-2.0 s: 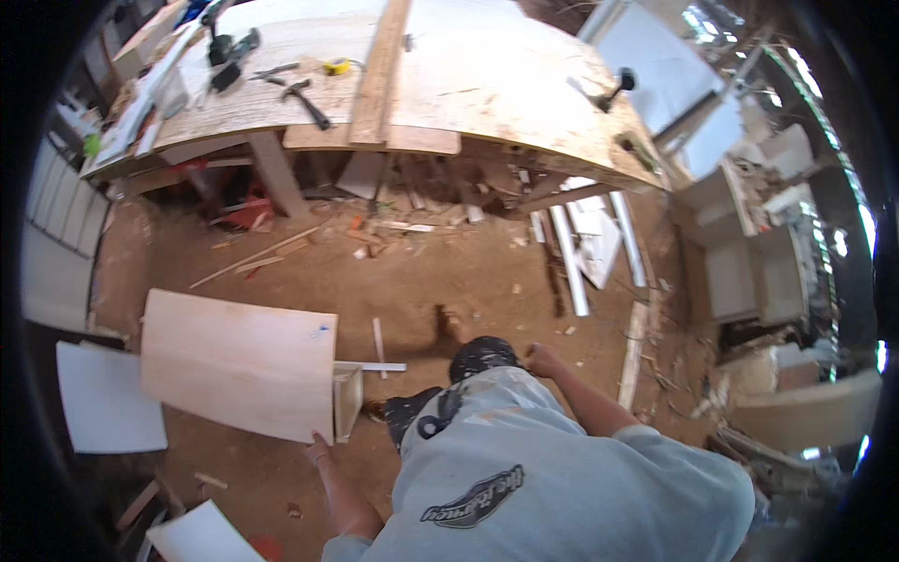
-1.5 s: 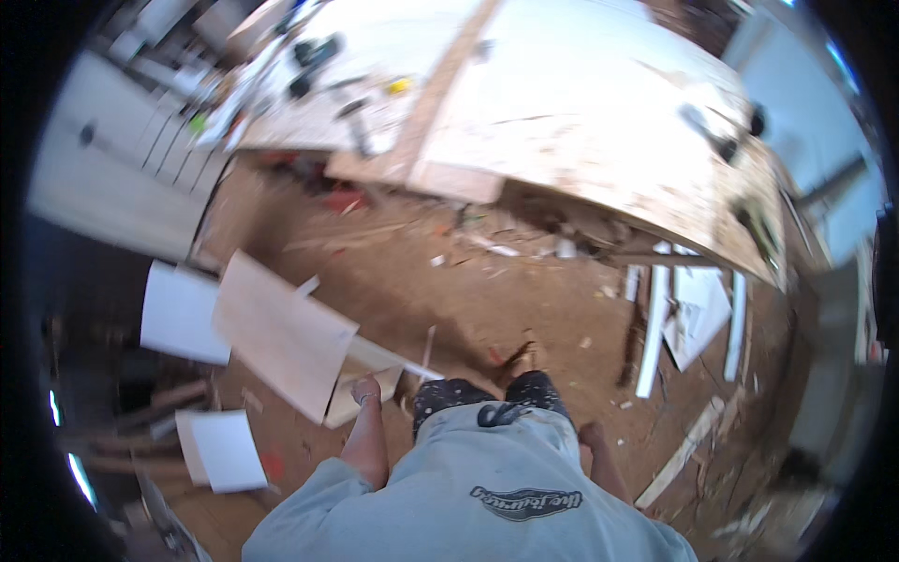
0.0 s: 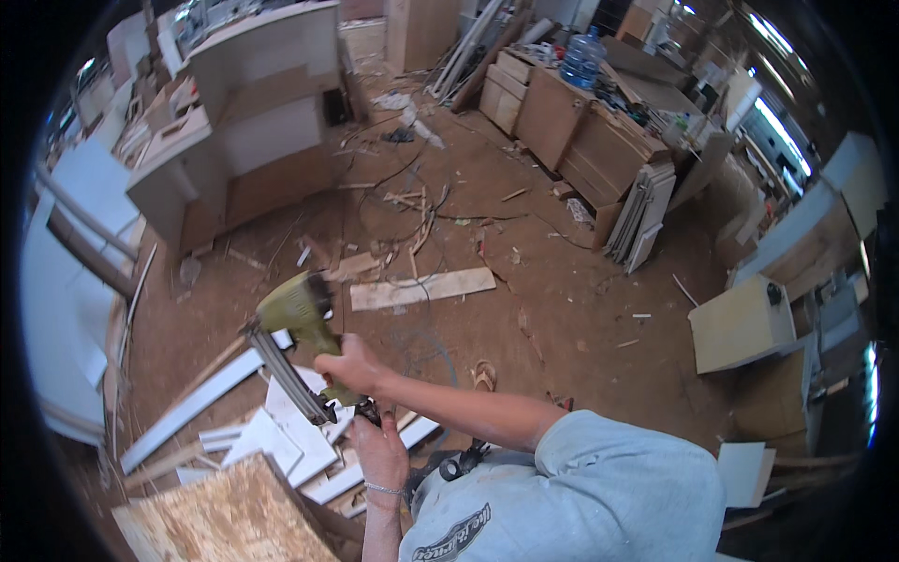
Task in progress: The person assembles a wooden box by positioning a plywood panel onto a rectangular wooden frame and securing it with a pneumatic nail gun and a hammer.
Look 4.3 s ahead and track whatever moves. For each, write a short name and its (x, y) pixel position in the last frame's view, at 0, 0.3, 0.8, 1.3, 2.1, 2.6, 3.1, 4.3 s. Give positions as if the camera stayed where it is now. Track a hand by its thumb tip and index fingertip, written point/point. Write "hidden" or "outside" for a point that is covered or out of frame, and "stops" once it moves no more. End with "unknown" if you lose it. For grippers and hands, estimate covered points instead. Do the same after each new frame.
olive green nail gun: (301, 334) (525, 180) (617, 137) (611, 94) (611, 64) (617, 91) stops
blue nail gun: hidden hidden (610, 100) (610, 100) (610, 100) (610, 100) (609, 102) (642, 74)
blue air hose: (428, 344) (513, 324) (574, 195) (573, 123) (535, 70) (524, 75) (543, 73) (611, 110)
left hand: (385, 416)/(367, 412) (511, 252)/(505, 260) (590, 155)/(586, 168) (589, 99)/(590, 106) (566, 55)/(566, 62) (537, 47)/(536, 51) (564, 59)/(561, 62) (615, 99)/(621, 108)
right hand: (319, 364)/(324, 368) (517, 204)/(511, 207) (611, 147)/(609, 148) (612, 100)/(608, 102) (610, 67)/(608, 68) (620, 99)/(622, 98) (607, 111)/(612, 109) (640, 83)/(638, 86)

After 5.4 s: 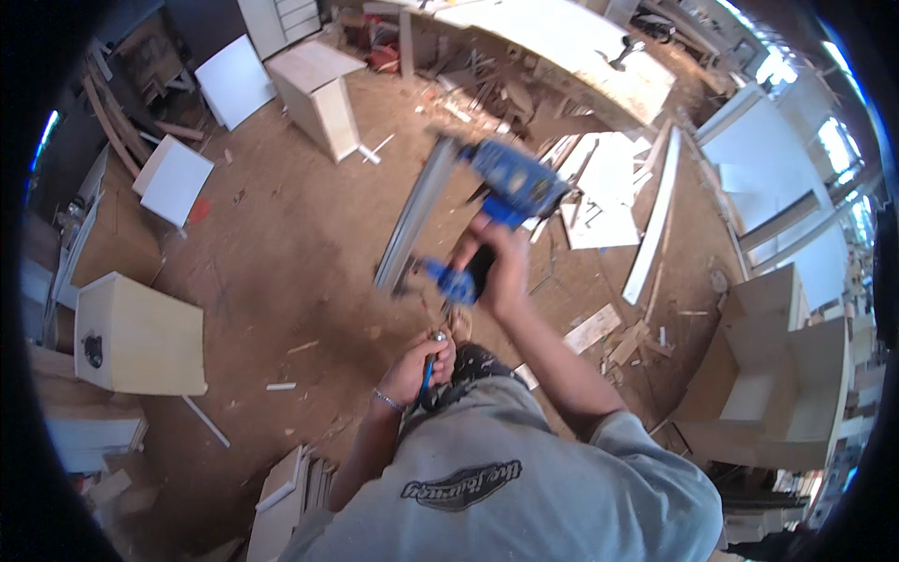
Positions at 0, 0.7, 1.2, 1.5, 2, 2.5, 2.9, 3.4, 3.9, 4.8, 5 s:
blue nail gun: (480, 208) (532, 43) (481, 3) outside (401, 7) (419, 26) (430, 23) (426, 45) (417, 105) (278, 168) (259, 173)
blue air hose: (427, 377) (475, 118) (444, 62) (393, 28) (380, 44) (396, 57) (405, 65) (414, 73) (353, 101) (267, 156) (261, 157)
left hand: (438, 336)/(450, 345) (484, 123)/(478, 115) (454, 63)/(444, 59) (400, 25)/(405, 33) (375, 43)/(390, 46) (417, 38)/(415, 40) (413, 4)/(402, 4) (343, 86)/(341, 91) (263, 131)/(262, 135) (270, 82)/(275, 81) (280, 78)/(291, 75)
right hand: (489, 220)/(484, 228) (540, 40)/(526, 43) (487, 4)/(476, 8) outside (404, 7)/(402, 12) (427, 21)/(418, 25) (437, 20)/(429, 22) (425, 48)/(428, 50) (404, 109)/(415, 111) (277, 163)/(280, 168) (261, 169)/(261, 176)

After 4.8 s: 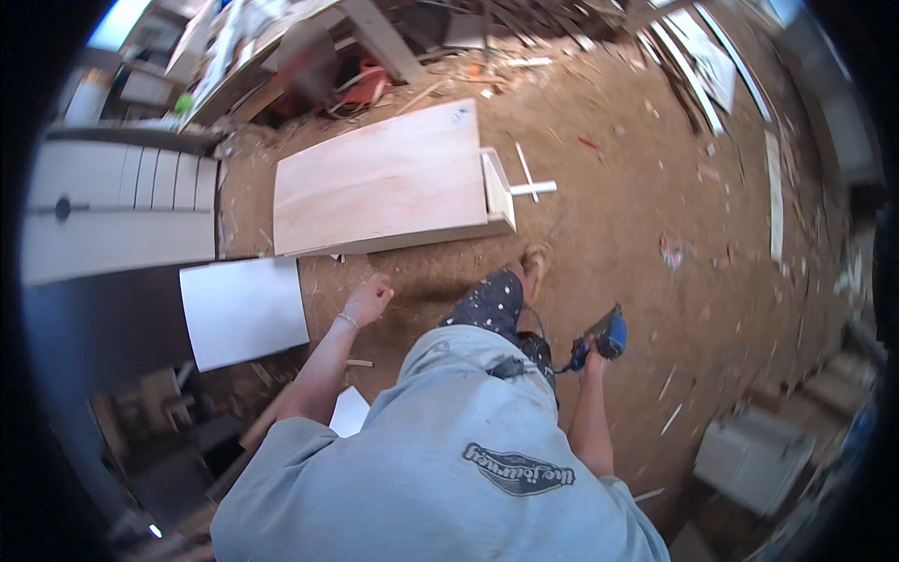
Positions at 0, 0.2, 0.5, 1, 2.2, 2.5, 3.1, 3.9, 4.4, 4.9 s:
blue nail gun: (604, 337) (574, 366) (541, 380) (465, 356) (465, 317) (477, 307) (494, 301) (501, 282) (501, 267) (506, 256)
blue air hose: (545, 344) (525, 352) (596, 344) (568, 364) (551, 341) (556, 348) (563, 345) (575, 331) (591, 318) (596, 291)
plywood panel: (382, 180) (382, 180) (403, 175) (423, 184) (423, 174) (422, 173) (420, 173) (425, 179) (427, 182) (434, 181)
left hand: (392, 292)/(387, 279) (425, 272)/(429, 245) (466, 239)/(492, 215) (498, 238)/(518, 222) (505, 234)/(514, 227) (504, 233)/(512, 227) (505, 232)/(513, 227) (509, 233)/(516, 229) (504, 220)/(524, 216) (503, 215)/(523, 213)
right hand: (589, 334)/(594, 333) (567, 361)/(571, 362) (520, 374)/(526, 379) (449, 353)/(459, 360) (456, 320)/(473, 322) (469, 315)/(490, 318) (483, 310)/(494, 311) (493, 291)/(500, 292) (491, 276)/(509, 275) (492, 267)/(513, 263)

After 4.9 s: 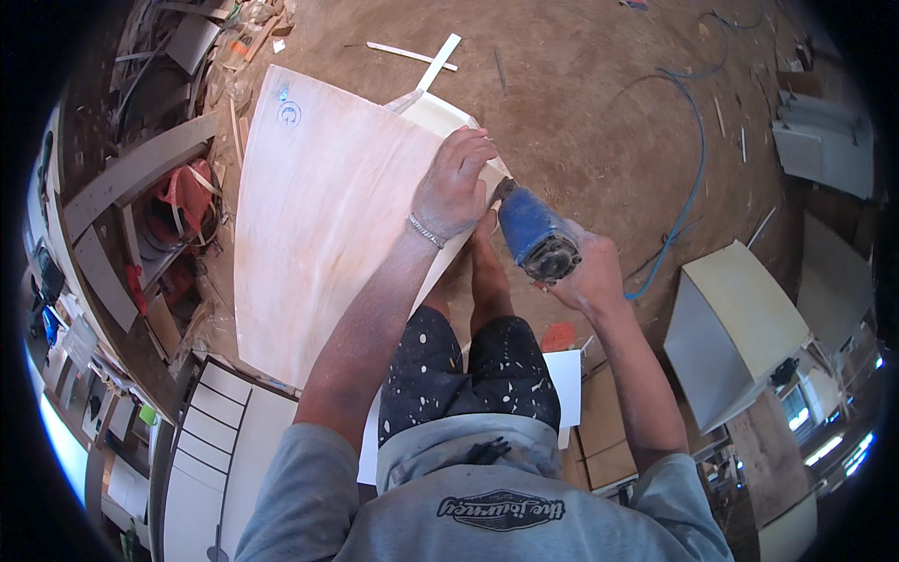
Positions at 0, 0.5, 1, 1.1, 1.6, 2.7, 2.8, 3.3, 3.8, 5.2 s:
blue nail gun: (534, 233) (544, 239) (536, 329) (542, 334) (567, 330) (536, 245) (530, 231) (530, 230) (515, 246) (491, 274)
blue air hose: (694, 190) (696, 201) (680, 286) (672, 301) (666, 317) (630, 267) (624, 252) (613, 239) (598, 241) (566, 285)
plywood panel: (344, 218) (345, 218) (354, 251) (356, 258) (346, 258) (346, 276) (337, 279) (340, 281) (336, 287) (346, 281)
left hand: (468, 178)/(492, 152) (469, 174)/(488, 151) (429, 232)/(430, 207) (421, 276)/(413, 247) (401, 294)/(385, 271) (444, 244)/(423, 252) (444, 244)/(424, 251) (448, 246)/(425, 251) (445, 250)/(425, 255) (395, 328)/(385, 310)
right hand: (534, 269)/(550, 231) (539, 273)/(555, 226) (544, 352)/(547, 322) (553, 353)/(554, 326) (572, 347)/(574, 326) (526, 273)/(535, 254) (524, 261)/(533, 242) (522, 253)/(532, 233) (509, 273)/(517, 244) (483, 297)/(494, 279)

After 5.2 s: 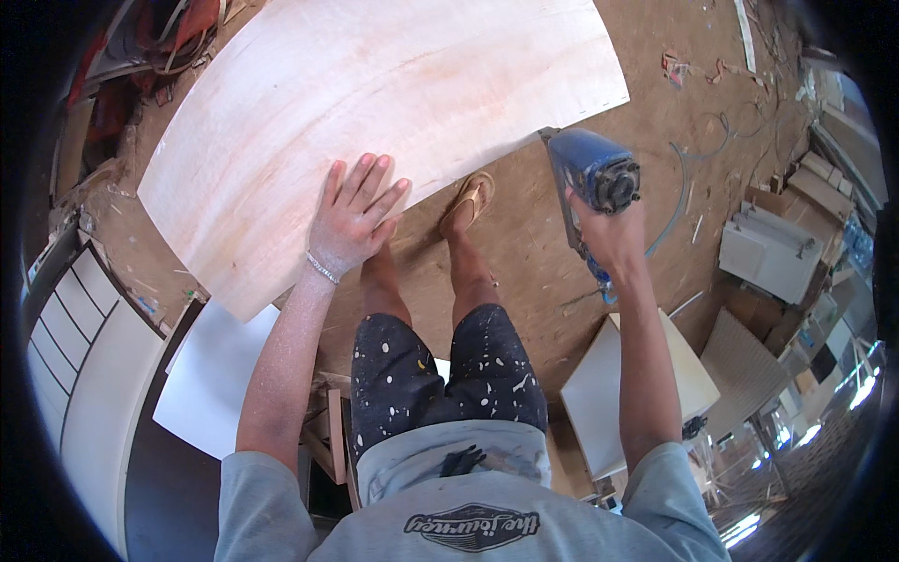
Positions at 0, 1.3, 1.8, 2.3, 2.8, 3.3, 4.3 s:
blue nail gun: (590, 173) (494, 224) (458, 239) (431, 254) (417, 365) (414, 389) (354, 375)
blue air hose: (681, 197) (629, 225) (601, 232) (594, 271) (553, 376) (543, 393) (497, 388)
plywood panel: (372, 119) (342, 142) (323, 150) (316, 151) (278, 160) (276, 172) (265, 190)
left hand: (391, 217)/(406, 179) (396, 215)/(400, 172) (396, 220)/(393, 166) (370, 242)/(369, 192) (284, 285)/(272, 253) stops
right hand: (572, 193)/(581, 184) (479, 247)/(490, 237) (442, 266)/(455, 252) (419, 281)/(434, 269) (415, 381)/(424, 367) (408, 405)/(415, 393) (354, 394)/(368, 373)

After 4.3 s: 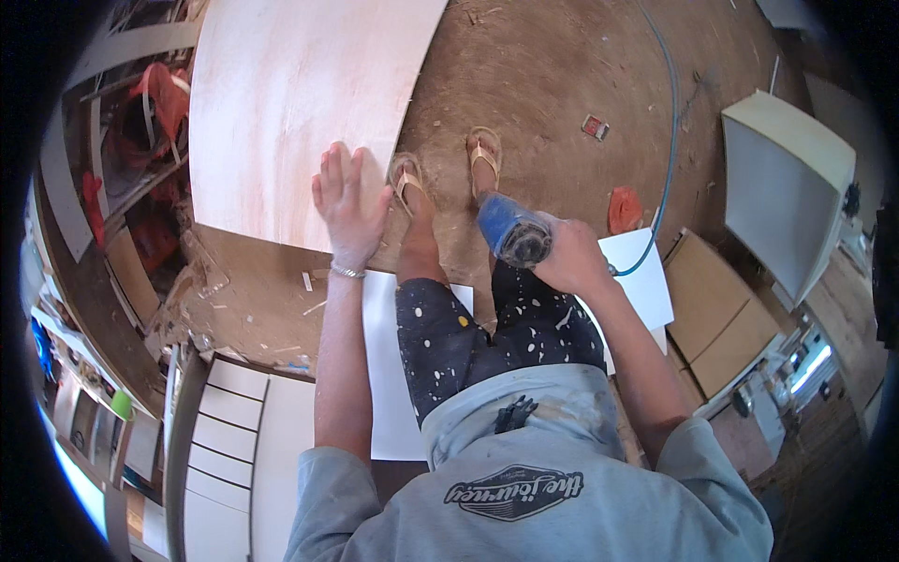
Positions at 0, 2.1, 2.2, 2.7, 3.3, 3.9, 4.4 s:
blue nail gun: (514, 232) (424, 208) (424, 203) (428, 201) (448, 155) (462, 111) (481, 57)
blue air hose: (673, 140) (607, 108) (606, 88) (606, 59) (606, 36) (599, 10) outside
plywood panel: (302, 98) (310, 103) (313, 104) (314, 103) (318, 100) (319, 92) hidden
left hand: (382, 186)/(354, 148) (242, 157)/(181, 127) stops
right hand: (526, 254)/(529, 222) (437, 234)/(447, 194) (435, 230)/(445, 190) (440, 232)/(452, 189) (458, 191)/(462, 142) (473, 144)/(473, 109) (483, 85)/(491, 65)

